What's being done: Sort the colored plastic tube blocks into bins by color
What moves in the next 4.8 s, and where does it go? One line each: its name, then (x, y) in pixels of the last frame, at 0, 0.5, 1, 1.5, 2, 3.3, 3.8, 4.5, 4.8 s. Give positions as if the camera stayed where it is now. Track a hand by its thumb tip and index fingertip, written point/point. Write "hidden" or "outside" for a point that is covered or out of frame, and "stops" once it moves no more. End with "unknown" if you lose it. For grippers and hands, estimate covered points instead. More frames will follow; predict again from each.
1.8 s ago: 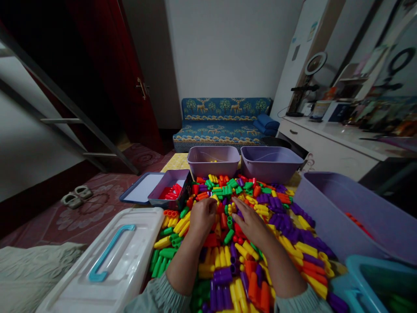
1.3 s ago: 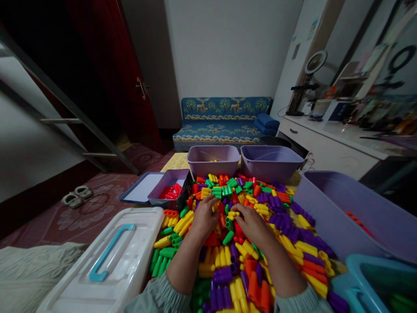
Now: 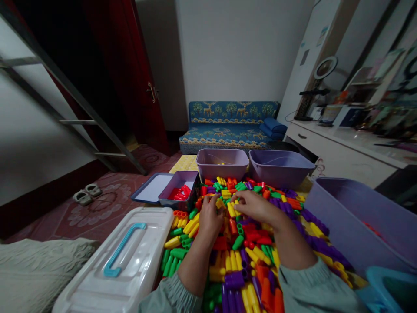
short yellow tube block: (233, 209) (223, 163) hidden hidden hidden hidden hidden hidden hidden
wide red-orange tube block: (258, 237) (258, 237) (258, 233) (245, 214) (243, 210) (407, 245) hidden hidden hidden
red tube block: hidden hidden hidden hidden hidden (237, 224) (236, 222) (245, 217) (243, 213)
left hand: (221, 208)/(220, 195) (228, 210)/(226, 204) (238, 214)/(235, 209) (243, 224)/(244, 215) (242, 214)/(241, 204) (240, 214)/(243, 211) (235, 214)/(237, 210) (238, 213)/(243, 208) (244, 213)/(243, 208)
right hand: (237, 206)/(231, 203) (244, 190)/(244, 187) (265, 240)/(253, 226) (248, 219)/(245, 205) (242, 212)/(238, 210) (348, 205)/(350, 202) (257, 215)/(255, 209) (250, 208)/(249, 209) (246, 207)/(247, 205)

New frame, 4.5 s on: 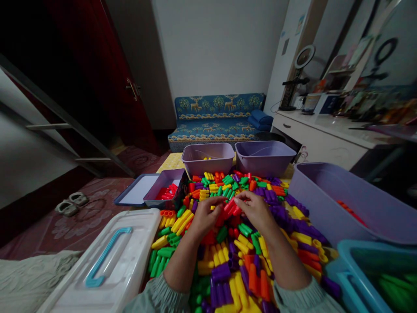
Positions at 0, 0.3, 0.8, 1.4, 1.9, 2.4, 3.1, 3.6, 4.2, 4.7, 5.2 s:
red tube block: (230, 209) (227, 205) (222, 201) (220, 203) (210, 191) (164, 189) hidden hidden hidden hidden hidden
short red tube block: hidden hidden hidden hidden (222, 210) (222, 210) (223, 211) (225, 202) (222, 204) (215, 197) hidden
left hand: (223, 206)/(229, 200) (229, 206)/(229, 201) (211, 190)/(221, 191) (220, 195)/(224, 204) (215, 193)/(213, 194) (171, 188)/(166, 189) (221, 216)/(228, 208) (226, 203)/(224, 210) (219, 192)/(219, 209) (216, 193)/(215, 197) unknown
right hand: (235, 199)/(235, 201) (230, 200)/(232, 198) (232, 195)/(232, 183) (225, 208)/(222, 192) (231, 202)/(228, 189) (234, 197)/(233, 189) (231, 217)/(223, 205) (226, 207)/(223, 198) (223, 206)/(221, 201) (227, 201)/(224, 198) (227, 202)/(225, 199)

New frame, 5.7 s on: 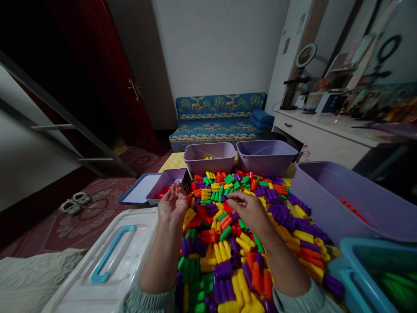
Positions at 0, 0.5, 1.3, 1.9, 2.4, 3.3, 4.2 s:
purple tube block: hidden hidden (223, 202) (226, 200) (228, 204) (251, 141) hidden
left hand: (174, 190)/(174, 183) (215, 214)/(222, 214) (221, 194)/(220, 194) (224, 195)/(221, 197) (223, 194)/(223, 201) (235, 146)/(236, 141) (215, 208)/(222, 197)
right hand: (229, 201)/(226, 198) (232, 199)/(229, 196) (226, 207)/(223, 197) (226, 206)/(224, 199) (229, 205)/(229, 202) (247, 146)/(252, 147) (239, 209)/(229, 191)

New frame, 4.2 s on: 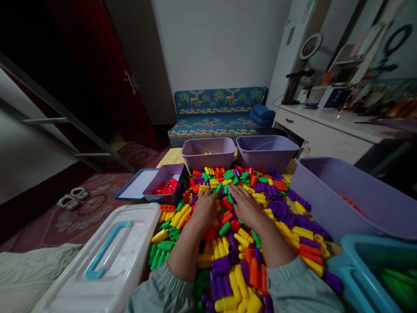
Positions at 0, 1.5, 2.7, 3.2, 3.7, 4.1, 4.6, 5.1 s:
purple tube block: hidden hidden (245, 208) (238, 205) (232, 203) (231, 198) (244, 156) hidden
left hand: (213, 204)/(220, 193) (222, 204)/(229, 196) (224, 204)/(230, 199) (223, 205)/(228, 199) (229, 205)/(230, 201) (228, 199)/(229, 195) (246, 156)/(240, 150) (229, 202)/(230, 196)
right hand: (237, 205)/(228, 187) (234, 206)/(234, 203) unknown

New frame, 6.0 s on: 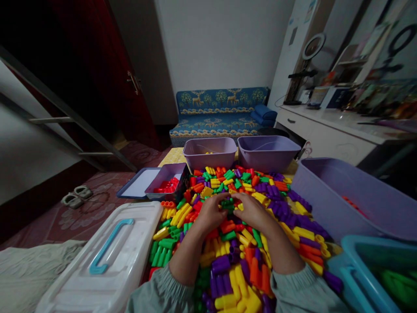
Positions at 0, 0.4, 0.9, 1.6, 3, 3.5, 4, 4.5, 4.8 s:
orange tube block: (228, 227) (228, 227) (226, 226) (226, 198) (247, 183) hidden hidden hidden hidden
left hand: (225, 212)/(231, 195) (227, 200)/(228, 192) (209, 237)/(214, 216) (231, 205)/(230, 194) (231, 194)/(229, 195) (228, 193)/(227, 193) (221, 198)/(224, 192) (223, 210)/(226, 197) (223, 196)/(222, 194)
right hand: (236, 210)/(230, 196) (234, 204)/(232, 200) (231, 232)/(227, 215) (230, 202)/(228, 191) (248, 182)/(248, 184) (270, 175)/(267, 173) (239, 194)/(237, 191) (235, 197)/(234, 193) (230, 199)/(229, 195)

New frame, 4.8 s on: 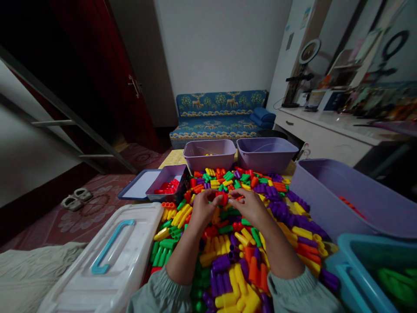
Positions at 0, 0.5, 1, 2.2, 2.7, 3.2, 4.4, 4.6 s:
red tube block: (223, 199) (220, 192) (156, 187) (141, 214) stops
short yellow tube block: hidden hidden hidden hidden (219, 209) (223, 197) (226, 197) (230, 196)
left hand: (222, 196)/(221, 195) (221, 191)/(215, 187) (163, 182)/(162, 180) (217, 221)/(222, 206) (219, 217)/(224, 204) (227, 202)/(225, 190) (225, 197)/(224, 181) (226, 200)/(229, 183)

